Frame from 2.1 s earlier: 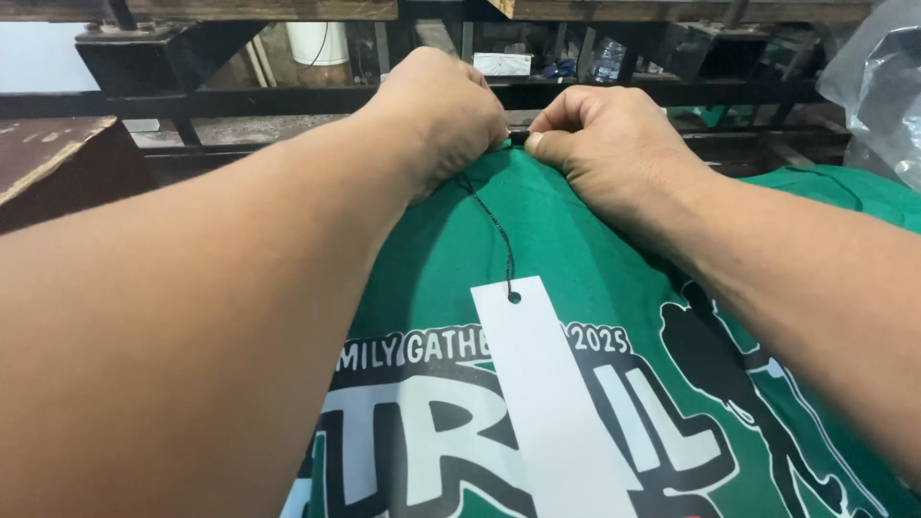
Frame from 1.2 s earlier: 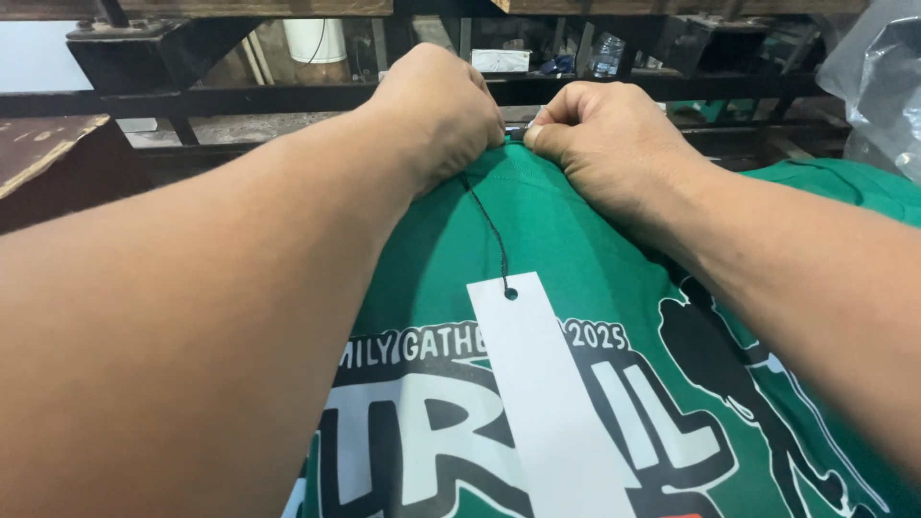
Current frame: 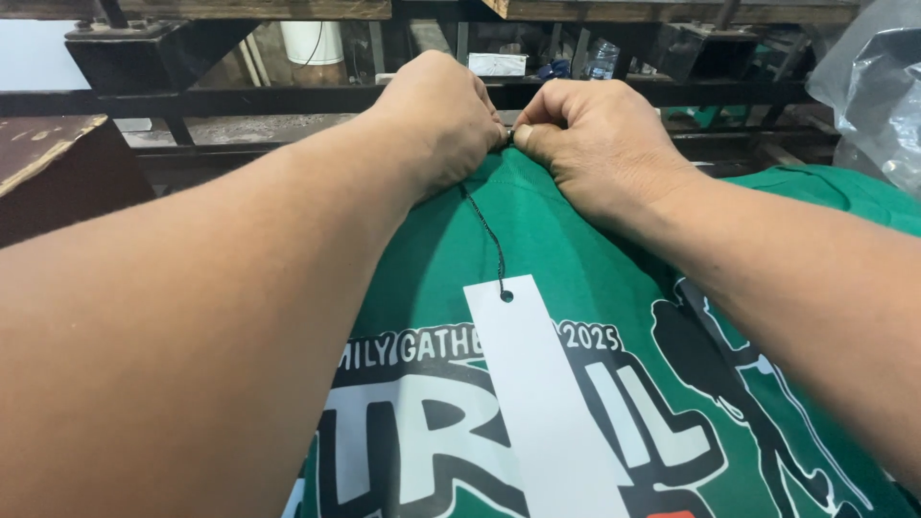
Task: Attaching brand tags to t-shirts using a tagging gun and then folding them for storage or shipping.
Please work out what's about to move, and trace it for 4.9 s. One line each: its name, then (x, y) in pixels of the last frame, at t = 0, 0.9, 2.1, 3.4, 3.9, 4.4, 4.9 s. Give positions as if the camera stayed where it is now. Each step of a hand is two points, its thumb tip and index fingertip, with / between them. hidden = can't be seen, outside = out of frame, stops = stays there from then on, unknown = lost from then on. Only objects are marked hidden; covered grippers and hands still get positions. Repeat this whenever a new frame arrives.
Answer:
green printed t-shirt: (525, 387) (524, 391) (528, 392) (604, 421) (604, 441) (556, 431) (582, 490)
white hang tag with black string: (545, 403) (545, 407) (550, 408) (541, 512) (552, 428) (552, 428) (658, 466)
left hand: (457, 135)/(467, 143) (496, 146)/(504, 145) (505, 146)/(508, 142) (629, 372)/(558, 321) (513, 192)/(488, 200) (365, 322)/(267, 336) outside
right hand: (523, 137)/(517, 146) (522, 140)/(526, 151) (525, 142)/(523, 151) (602, 288)/(587, 184) (646, 255)/(628, 192) (687, 269)/(729, 242) (702, 416)/(618, 353)

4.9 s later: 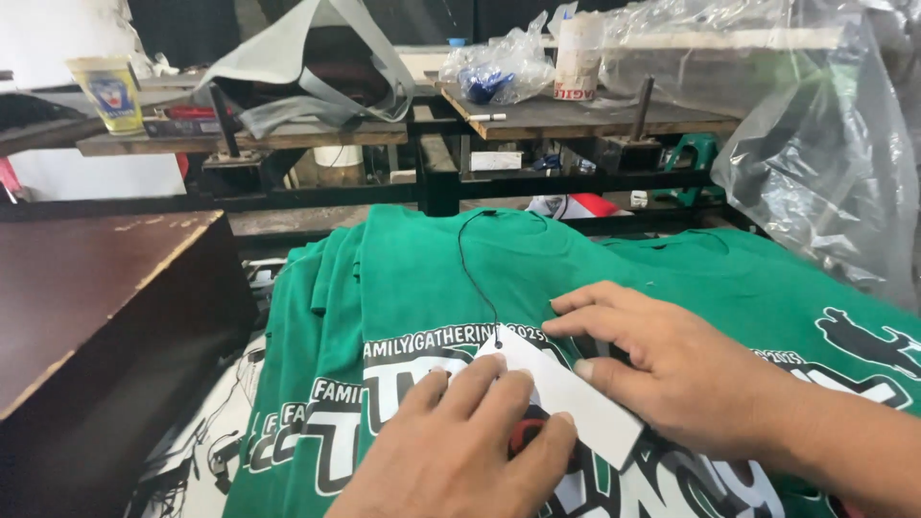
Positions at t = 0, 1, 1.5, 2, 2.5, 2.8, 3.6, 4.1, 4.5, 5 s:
green printed t-shirt: (511, 403) (517, 443) (507, 431) (503, 428) (509, 427) (512, 425) (513, 426) (514, 422) stops
white hang tag with black string: (561, 396) (588, 467) (588, 467) (570, 454) (575, 445) (576, 440) (576, 434) (575, 431) (575, 433) (571, 426)
left hand: (535, 431)/(540, 427) outside (485, 241)/(459, 248) (463, 215)/(464, 220) (448, 226)/(473, 222) (457, 223)/(480, 222) (478, 214)/(478, 219) (475, 218)/(480, 224) (467, 213)/(469, 221) (467, 212)/(472, 223)
right hand: (586, 364)/(541, 335) (606, 328)/(572, 314) (520, 245)/(512, 229) (495, 221)/(487, 218) (500, 221)/(496, 225) stops

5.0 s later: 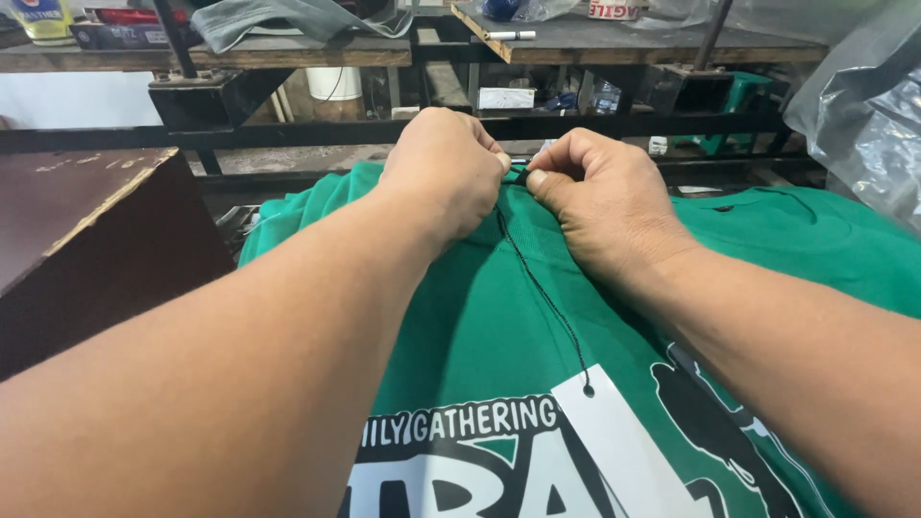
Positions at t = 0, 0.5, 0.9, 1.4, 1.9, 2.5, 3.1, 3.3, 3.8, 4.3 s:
left hand: (494, 163)/(500, 178) (498, 159)/(500, 173) (498, 161)/(502, 174) (495, 167)/(503, 177) (497, 159)/(503, 174) (497, 169)/(504, 180) (499, 169)/(511, 178) (486, 188)/(491, 185) (503, 168)/(510, 171) (498, 164)/(506, 169)

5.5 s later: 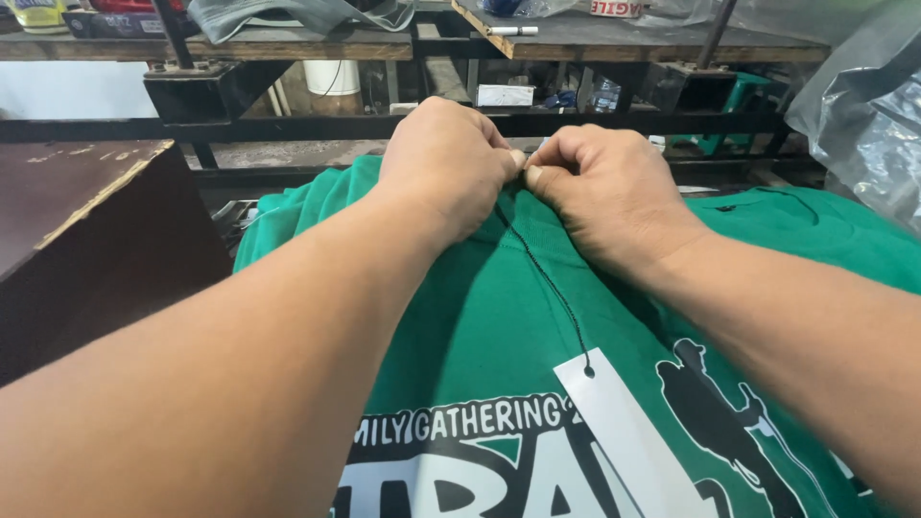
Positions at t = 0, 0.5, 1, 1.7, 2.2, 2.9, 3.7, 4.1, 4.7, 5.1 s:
left hand: (505, 152)/(509, 164) (496, 170)/(506, 175) (506, 168)/(514, 175) (513, 163)/(509, 171) (502, 168)/(500, 171) (521, 175)/(533, 178) (481, 141)/(501, 142) (501, 156)/(499, 168) (508, 164)/(514, 171) (499, 173)/(505, 179)
right hand: (531, 171)/(527, 173) (530, 178)/(530, 183) (534, 180)/(536, 182) (529, 167)/(528, 179) (527, 180)/(528, 181) (551, 168)/(535, 156) (513, 173)/(525, 176) (527, 180)/(535, 179) (522, 172)/(529, 177) (514, 172)/(509, 184)

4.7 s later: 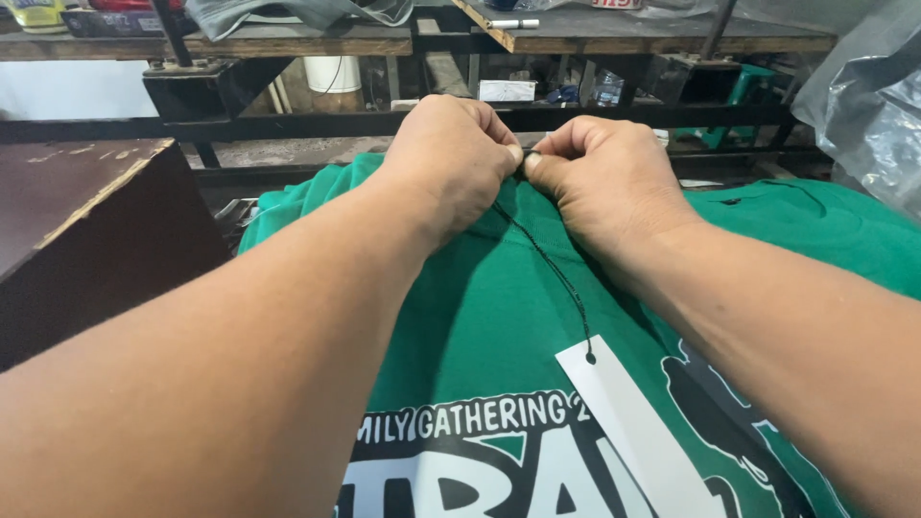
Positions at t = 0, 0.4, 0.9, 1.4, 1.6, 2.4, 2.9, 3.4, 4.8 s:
left hand: (509, 159)/(515, 166) (500, 168)/(506, 174) (473, 175)/(476, 191) (493, 155)/(501, 161) (495, 163)/(505, 167) (527, 152)/(508, 165) (499, 153)/(499, 164) (497, 173)/(510, 176) (508, 157)/(511, 164)
right hand: (523, 167)/(530, 172) (514, 167)/(510, 179) (543, 190)/(525, 168) (529, 169)/(530, 177) (531, 170)/(530, 175) (532, 177)/(531, 175) (532, 169)/(534, 177) (527, 174)/(535, 179) (528, 171)/(529, 175)

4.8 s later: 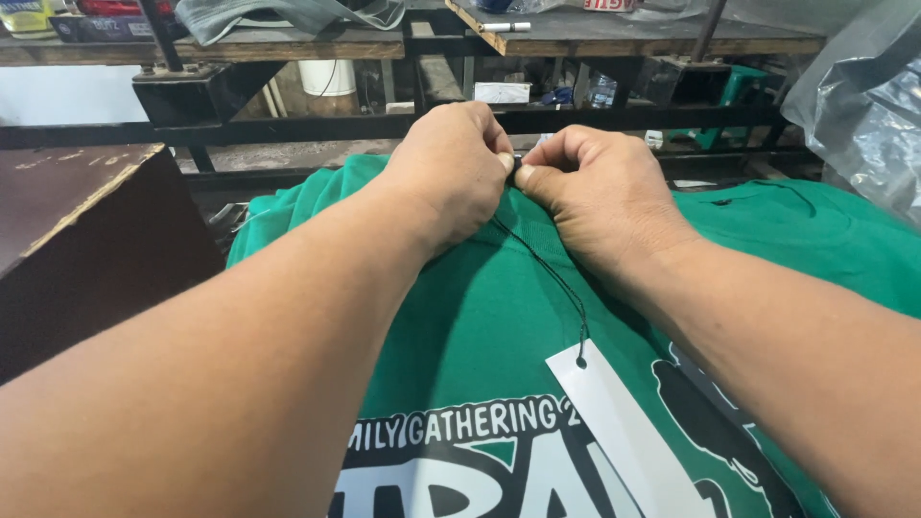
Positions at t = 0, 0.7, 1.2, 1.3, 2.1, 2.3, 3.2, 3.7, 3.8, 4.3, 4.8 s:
left hand: (500, 161)/(502, 169) (502, 154)/(499, 170) (529, 160)/(505, 178) (509, 162)/(508, 173) (488, 172)/(484, 196) (481, 173)/(477, 201) (512, 163)/(509, 177) (446, 192)/(463, 202) (452, 183)/(463, 201) (476, 178)/(473, 204) (465, 179)/(486, 171)
right hand: (519, 176)/(520, 180) (523, 181)/(531, 175) (525, 185)/(520, 187) (524, 185)/(523, 190) (530, 170)/(524, 165) (540, 177)/(528, 175) (528, 180)/(527, 188) (534, 181)/(531, 178) (542, 171)/(535, 172) (539, 171)/(532, 175) (553, 160)/(554, 173)

